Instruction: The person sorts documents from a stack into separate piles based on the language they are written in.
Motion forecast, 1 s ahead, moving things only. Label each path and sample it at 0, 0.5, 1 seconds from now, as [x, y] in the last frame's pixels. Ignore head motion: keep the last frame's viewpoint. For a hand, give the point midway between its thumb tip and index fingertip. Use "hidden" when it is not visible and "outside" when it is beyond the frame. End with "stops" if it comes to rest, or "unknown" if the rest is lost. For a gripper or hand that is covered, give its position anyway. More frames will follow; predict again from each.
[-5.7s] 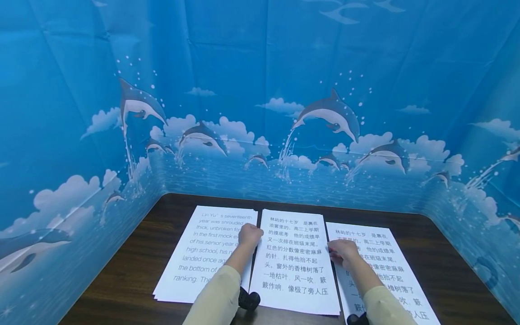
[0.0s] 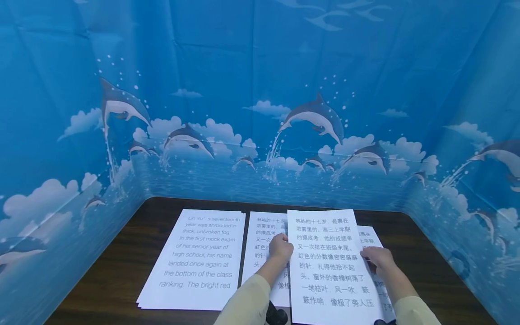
sheet with Chinese text: [327, 263] [338, 267] [347, 269]
left hand: [284, 243] [296, 248] [303, 251]

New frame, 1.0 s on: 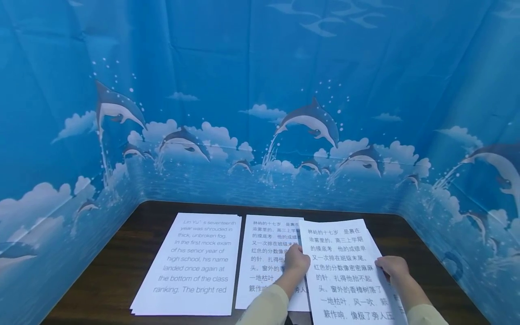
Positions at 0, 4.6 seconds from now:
sheet with Chinese text: [344, 272] [355, 269]
left hand: [300, 254] [273, 241]
right hand: [374, 263] [358, 253]

